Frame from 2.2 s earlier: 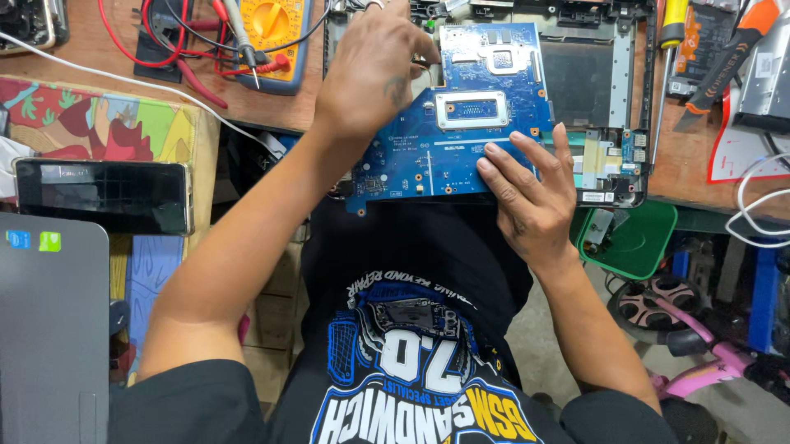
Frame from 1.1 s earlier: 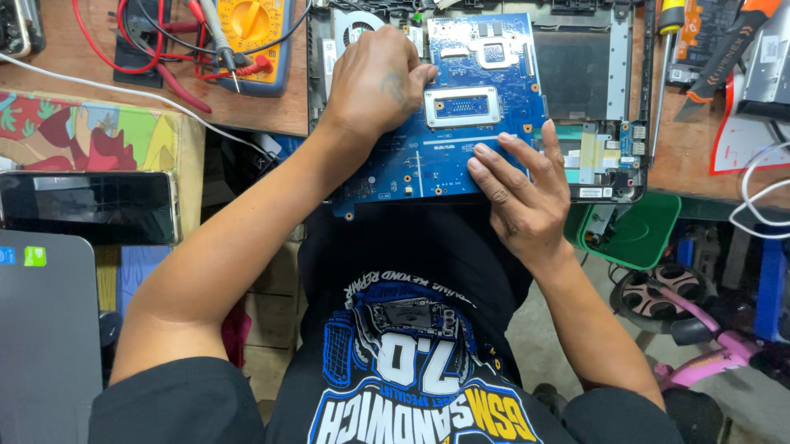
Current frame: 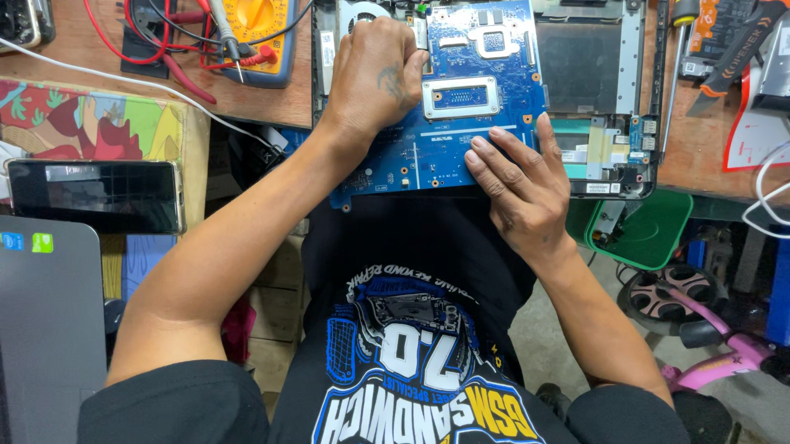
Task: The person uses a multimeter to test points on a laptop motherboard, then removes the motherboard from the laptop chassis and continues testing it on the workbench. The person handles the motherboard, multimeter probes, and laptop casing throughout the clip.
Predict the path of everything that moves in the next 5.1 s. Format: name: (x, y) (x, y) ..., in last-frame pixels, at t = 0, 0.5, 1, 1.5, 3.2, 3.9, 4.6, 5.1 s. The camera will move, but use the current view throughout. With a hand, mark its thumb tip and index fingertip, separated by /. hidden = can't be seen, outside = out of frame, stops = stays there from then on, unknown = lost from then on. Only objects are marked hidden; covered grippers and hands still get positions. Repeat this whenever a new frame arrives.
blue laptop motherboard: (452, 111) (454, 108) (453, 111) (453, 108) (466, 114) (568, 77) (662, 75) (663, 74)
left hand: (420, 49)/(411, 64) (427, 47)/(415, 62) (425, 58)/(408, 69) (424, 51)/(401, 82) outside (543, 128)/(527, 18) (535, 164)/(535, 155) (566, 181)/(563, 162)
right hand: (489, 168)/(466, 156) (485, 168)/(465, 156) (491, 174)/(467, 158) (487, 172)/(466, 160) (504, 173)/(488, 161) (548, 162)/(560, 145) (621, 154)/(609, 151) (622, 155)/(606, 163)

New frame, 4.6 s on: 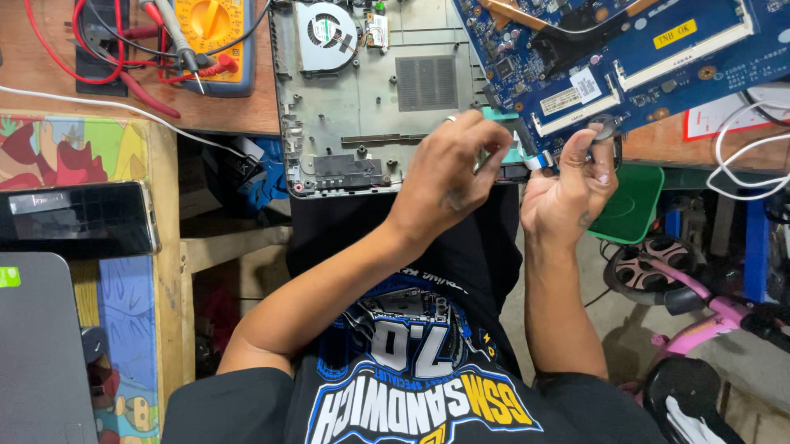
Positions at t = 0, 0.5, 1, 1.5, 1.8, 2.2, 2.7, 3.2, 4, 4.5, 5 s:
blue laptop motherboard: (617, 55) (619, 54) (631, 68) (644, 79) (644, 78) (643, 79) (645, 80) (647, 76) (617, 57) (627, 60) (586, 53)
left hand: (504, 153)/(503, 144) (536, 167)/(531, 149) (537, 166)/(514, 113) (532, 161)/(518, 127) (533, 160)/(520, 138) (534, 163)/(514, 149) (528, 165)/(514, 149) (527, 159)/(514, 151) (527, 154)/(512, 154) (526, 152)/(514, 148) (524, 156)/(514, 155)
right hand: (586, 136)/(576, 134) (588, 137)/(575, 146) (594, 147)/(581, 133) (576, 143)/(621, 115) (577, 142)/(621, 117) (577, 144)/(627, 117) (580, 144)/(639, 121) (583, 139)/(631, 120) (577, 123)/(621, 100) (574, 122)/(626, 94) (572, 115)/(617, 78)

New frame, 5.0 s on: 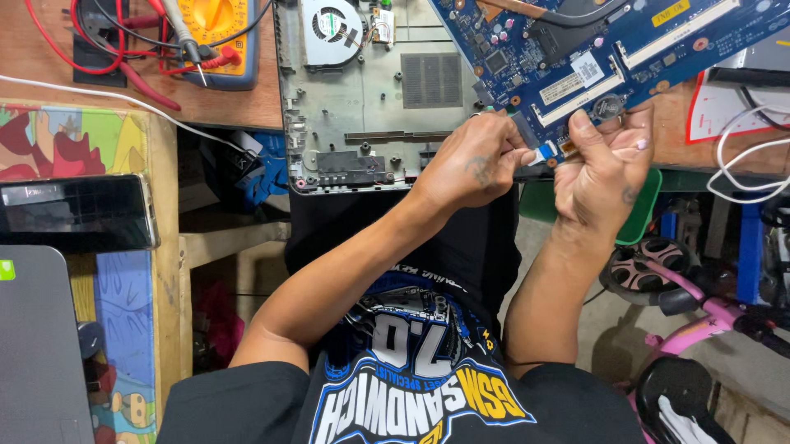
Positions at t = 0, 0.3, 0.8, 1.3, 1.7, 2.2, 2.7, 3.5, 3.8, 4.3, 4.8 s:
blue laptop motherboard: (592, 52) (635, 56) (689, 61) (699, 79) (690, 87) (643, 90) (637, 104) (410, 115) (231, 81) (187, 52) (179, 65)
left hand: (528, 155)/(518, 154) (526, 156)/(520, 152) (532, 161)/(525, 143) (511, 104)/(505, 95) (277, 41)/(269, 35) (326, 160)/(327, 140) (336, 188)/(343, 170) (337, 194)/(342, 181) (350, 187)/(336, 176) (349, 184)/(356, 199) (344, 186)/(352, 186)
right hand: (578, 115)/(623, 78) (587, 117)/(644, 91) (668, 130)/(730, 111) (720, 165)/(753, 129) (748, 162)/(742, 127) (716, 137)/(699, 98) (741, 119)/(721, 78) (527, 120)/(523, 62) (352, 36)/outside outside outside

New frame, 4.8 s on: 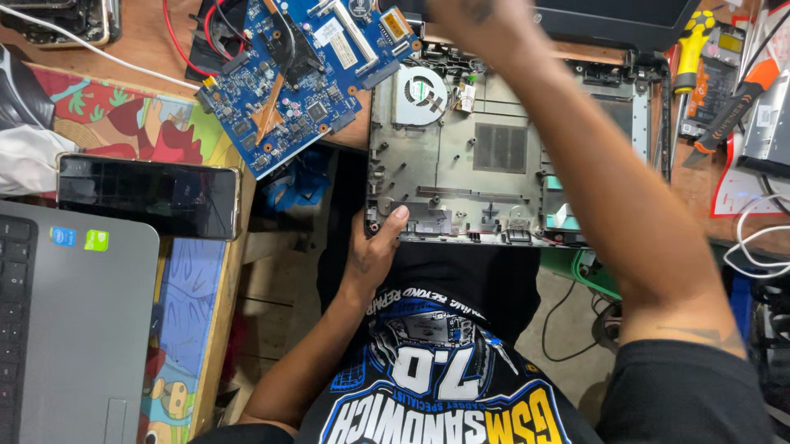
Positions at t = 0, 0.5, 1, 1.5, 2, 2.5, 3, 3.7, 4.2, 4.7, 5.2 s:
gray HP laptop chassis with lid: (518, 146) (529, 163) (524, 169) (527, 178) (526, 180) (567, 178) (557, 188) (534, 184) (546, 186) (558, 210) (501, 174)
left hand: (402, 209)/(407, 210) (417, 246)/(420, 251) (414, 248)/(415, 256) (415, 249)/(414, 251) (413, 247)/(409, 267) (417, 246)/(413, 267) (372, 247)/(399, 239) (381, 202)/(410, 197) (417, 203)/(416, 191) (418, 213)/(417, 211) (277, 258)/(294, 243)
right hand: (437, 2)/(445, 15) outside/(545, 1) unknown

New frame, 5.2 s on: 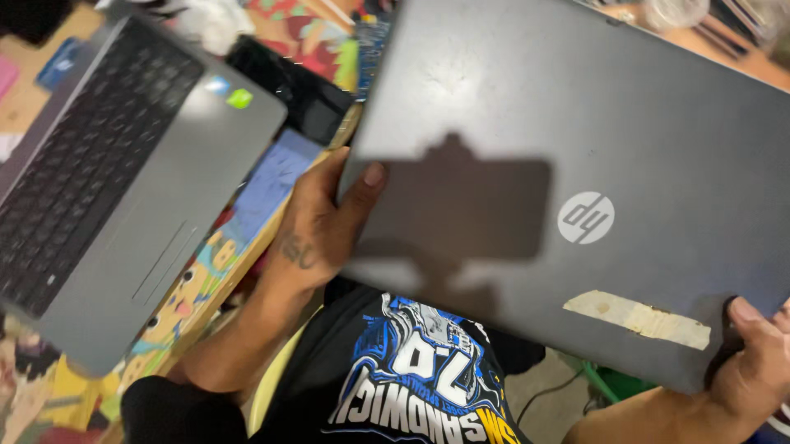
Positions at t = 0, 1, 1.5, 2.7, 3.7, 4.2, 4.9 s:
blue laptop motherboard: (370, 49) (370, 49) (370, 49) (411, 23) (608, 140) (589, 129) (587, 129)
gray HP laptop chassis with lid: (580, 197) (79, 152) (87, 167) (209, 111) stops
left hand: (378, 172)/(386, 175) outside/(14, 308) outside/(12, 314) (378, 80)/(400, 85) (525, 101)/(529, 82) (531, 100)/(543, 62) (529, 87)/(536, 60)
right hand: (732, 320)/(751, 316) (149, 39)/(183, 20) (151, 53)/(202, 33) (503, 26)/(498, 21) (723, 125)/(698, 117) (684, 103)/(686, 97) (679, 102)/(695, 91)

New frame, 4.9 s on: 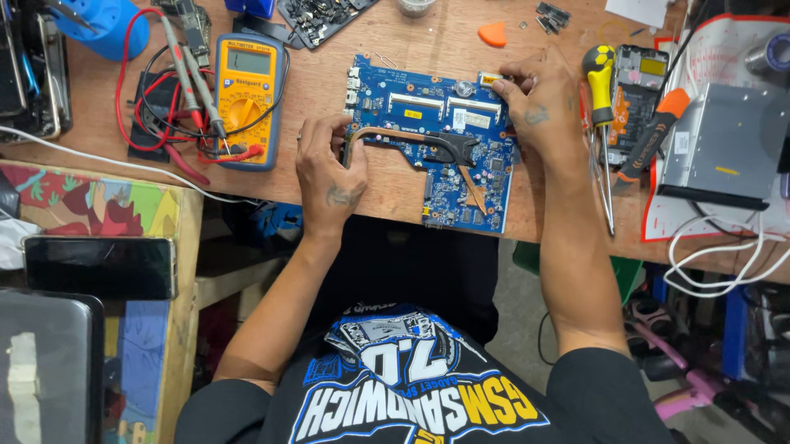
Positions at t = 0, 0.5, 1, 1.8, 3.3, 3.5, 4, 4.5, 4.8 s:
blue laptop motherboard: (438, 138) (436, 140) (424, 131) (436, 133) (418, 135) stops
red-tipped multimeter probe: (184, 86) (184, 86) (184, 86) (184, 86) (172, 50) (179, 45) (144, 49) (317, 155) (326, 153)
black-tipped multimeter probe: (206, 99) (206, 99) (206, 99) (206, 99) (194, 76) (200, 72) (270, 48) (513, 62) (555, 96)
left hand: (358, 143)/(348, 119) (360, 144)/(354, 131) (358, 141)/(352, 132) (363, 129)/(360, 118) (187, 85)/(153, 59) (195, 86)/(162, 59) (166, 68)/(160, 41) (345, 146)/(327, 130) (362, 145)/(363, 130)
right hand: (496, 85)/(504, 69) (411, 68)/(424, 62) (414, 49)/(433, 55) (496, 58)/(496, 47) (217, 122)/(216, 83) (217, 109)/(219, 78) (303, 91)/(280, 80) (464, 99)/(471, 87) (517, 124)/(515, 114)

